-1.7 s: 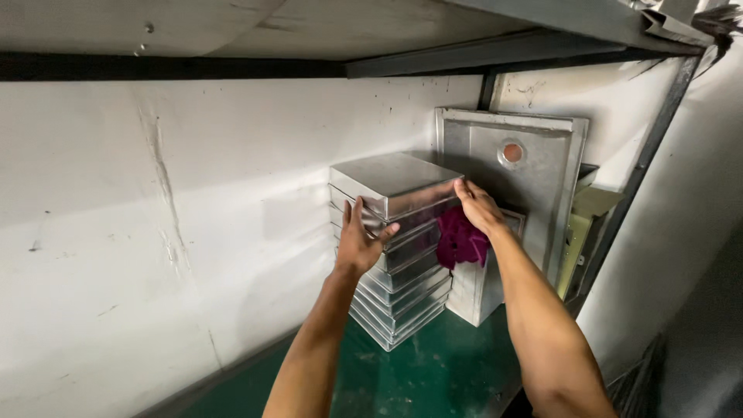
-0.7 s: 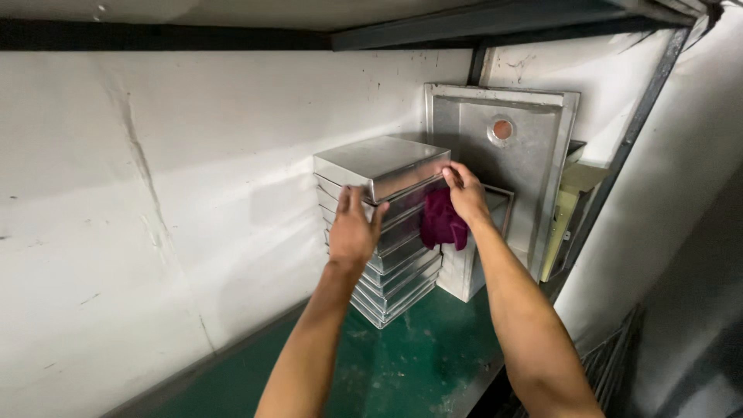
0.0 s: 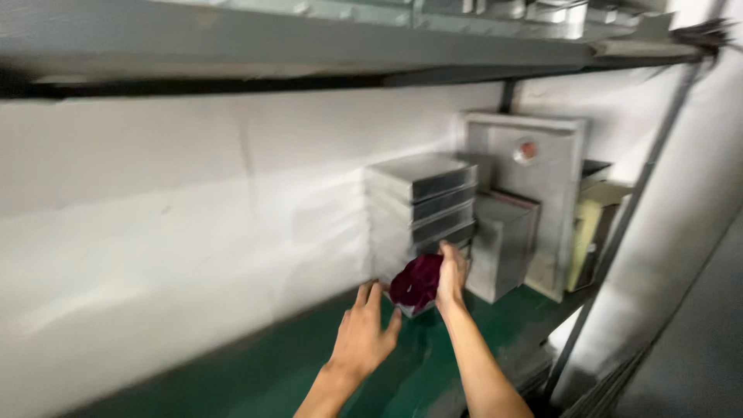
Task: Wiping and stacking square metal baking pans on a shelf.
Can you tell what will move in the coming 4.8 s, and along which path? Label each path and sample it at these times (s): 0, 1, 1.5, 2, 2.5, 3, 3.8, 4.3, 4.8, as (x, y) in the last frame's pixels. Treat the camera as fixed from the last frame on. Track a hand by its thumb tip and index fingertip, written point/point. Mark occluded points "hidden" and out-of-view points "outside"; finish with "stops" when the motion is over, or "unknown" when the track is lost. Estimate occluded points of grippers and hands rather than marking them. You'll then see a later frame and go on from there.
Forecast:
maroon cloth: (416, 282) outside outside outside outside outside outside outside outside
left hand: (399, 312)/(391, 296) outside outside outside outside outside outside outside outside
right hand: (445, 245)/(445, 258) outside outside outside outside outside outside outside outside

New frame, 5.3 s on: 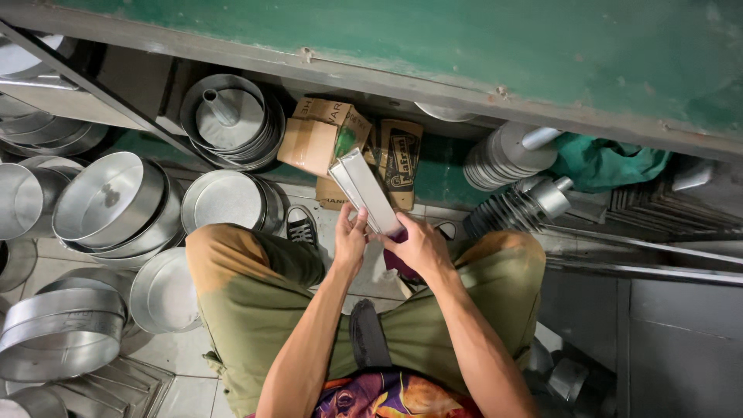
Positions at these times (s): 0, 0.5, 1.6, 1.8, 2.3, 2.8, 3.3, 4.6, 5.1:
maroon cloth: (398, 258) (402, 249) (435, 240) (429, 240) (418, 244) (386, 247) (401, 190) (399, 201) (415, 209)
square metal baking pan: (373, 193) (377, 188) (241, 183) (181, 41) outside stops
square metal pan with blue lining: (352, 190) (356, 186) (413, 165) (393, 164) (398, 160) (349, 178) (365, 204) (365, 222) (369, 221)
left hand: (364, 208)/(365, 204) (371, 205)/(369, 203) (155, 222)/(197, 191) (49, 58)/(129, 43) (257, 105)/(236, 92) (299, 185)/(309, 186) (304, 200)/(327, 192) (319, 199)/(333, 229) (328, 210)/(329, 240)
right hand: (375, 240)/(390, 222) (384, 242)/(402, 221) (443, 203)/(442, 218) (432, 203)/(433, 221) (426, 209)/(425, 208) (367, 244)/(379, 222) (409, 194)/(405, 169) (404, 186)/(396, 181) (413, 193)/(407, 193)

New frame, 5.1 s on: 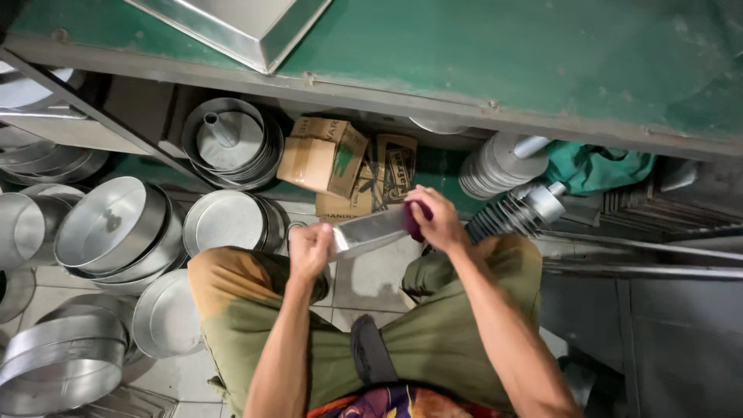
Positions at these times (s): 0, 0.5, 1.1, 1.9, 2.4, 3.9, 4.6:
maroon cloth: (414, 218) (411, 218) (407, 222) (389, 224) (399, 214) (376, 233) (405, 233)
left hand: (330, 223)/(332, 253) (319, 222)/(319, 252) (367, 223)/(357, 233) (361, 228)/(355, 239) (360, 227)/(355, 238) (372, 229)/(359, 238) (342, 231)/(348, 232)
right hand: (412, 203)/(406, 203) (406, 205)/(402, 199) (402, 212)/(402, 202) (371, 224)/(407, 183) (392, 207)/(419, 185) (370, 223)/(373, 202) (397, 220)/(397, 213)

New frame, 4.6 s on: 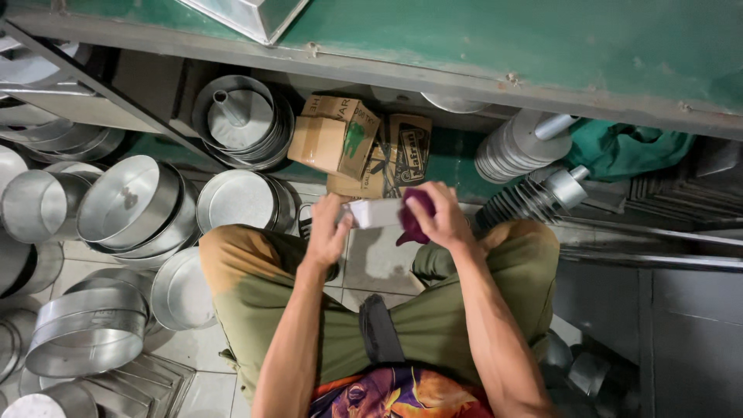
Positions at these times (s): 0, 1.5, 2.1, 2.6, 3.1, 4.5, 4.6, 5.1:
maroon cloth: (414, 216) (399, 191) (387, 203) (422, 198) (435, 212) (375, 193) (363, 192) (373, 192)
square metal pan with blue lining: (377, 212) (365, 219) (398, 216) (372, 224) (372, 215) (370, 223) (372, 211) (360, 197)
left hand: (349, 213)/(356, 213) (319, 200)/(336, 217) (346, 202)/(352, 225) (334, 202)/(347, 223) (300, 195)/(311, 222) (351, 203)/(364, 201) (344, 196)/(356, 197) (357, 200)/(371, 214)
right hand: (406, 202)/(407, 196) (398, 192)/(402, 171) (362, 217)/(360, 199) (379, 206)/(375, 184) (439, 188)/(427, 186) (364, 233)/(350, 213) (357, 235)/(344, 217) (374, 204)/(375, 178)

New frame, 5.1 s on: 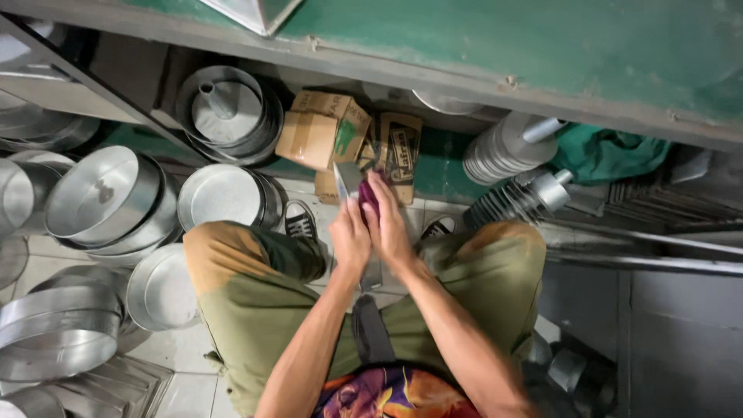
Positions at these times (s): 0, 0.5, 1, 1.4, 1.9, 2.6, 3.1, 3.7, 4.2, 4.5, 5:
maroon cloth: (367, 193) (370, 223) (347, 181) (395, 215) (398, 180) (375, 211) (403, 197) (365, 226) (423, 215) (436, 211) (408, 182)
square metal pan with blue lining: (353, 197) (359, 216) (363, 214) (340, 183) (376, 209) (406, 217) (383, 223) (374, 234) (363, 223) (379, 218) (373, 217)
left hand: (351, 201)/(363, 215) (345, 189)/(359, 197) (329, 187)/(343, 198) (268, 193)/(285, 198) (329, 184)/(349, 216) (346, 197)/(352, 227) (345, 199)/(343, 232) (358, 199)/(362, 231) (310, 195)/(307, 224) (339, 196)/(342, 206) (365, 208)/(361, 215)
right hand: (367, 205)/(369, 179) (367, 206)/(352, 194) (350, 239)/(342, 216) (407, 204)/(401, 197) (360, 201)/(359, 186) (344, 219)/(339, 201) (357, 218)/(349, 197) (349, 235)/(356, 218) (411, 211)/(420, 196) (424, 202)/(429, 194) (381, 207)/(380, 198)

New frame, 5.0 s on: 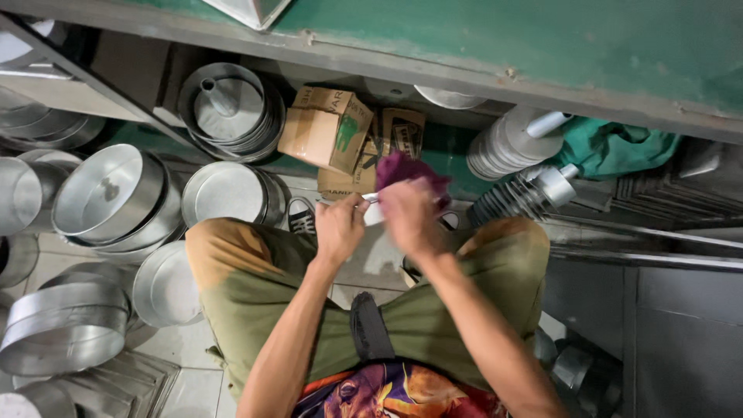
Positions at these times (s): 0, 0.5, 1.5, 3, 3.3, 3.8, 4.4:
maroon cloth: (409, 176) (417, 196) (419, 184) (399, 182) (384, 193) (446, 218) (450, 177)
square metal pan with blue lining: (374, 211) (378, 209) (367, 210) (358, 208) (355, 211) (373, 204) (379, 180)
left hand: (366, 203)/(362, 210) (357, 205)/(337, 219) (313, 187)/(318, 220) (326, 189)/(325, 218) (335, 185)/(331, 215) (289, 183)/(300, 189) (321, 184)/(340, 188)
right hand: (381, 201)/(380, 193) (429, 178)/(426, 172) (428, 188)/(432, 182) (381, 208)/(381, 192) (377, 195)/(376, 189) (429, 179)/(420, 179) (459, 174)/(446, 158)

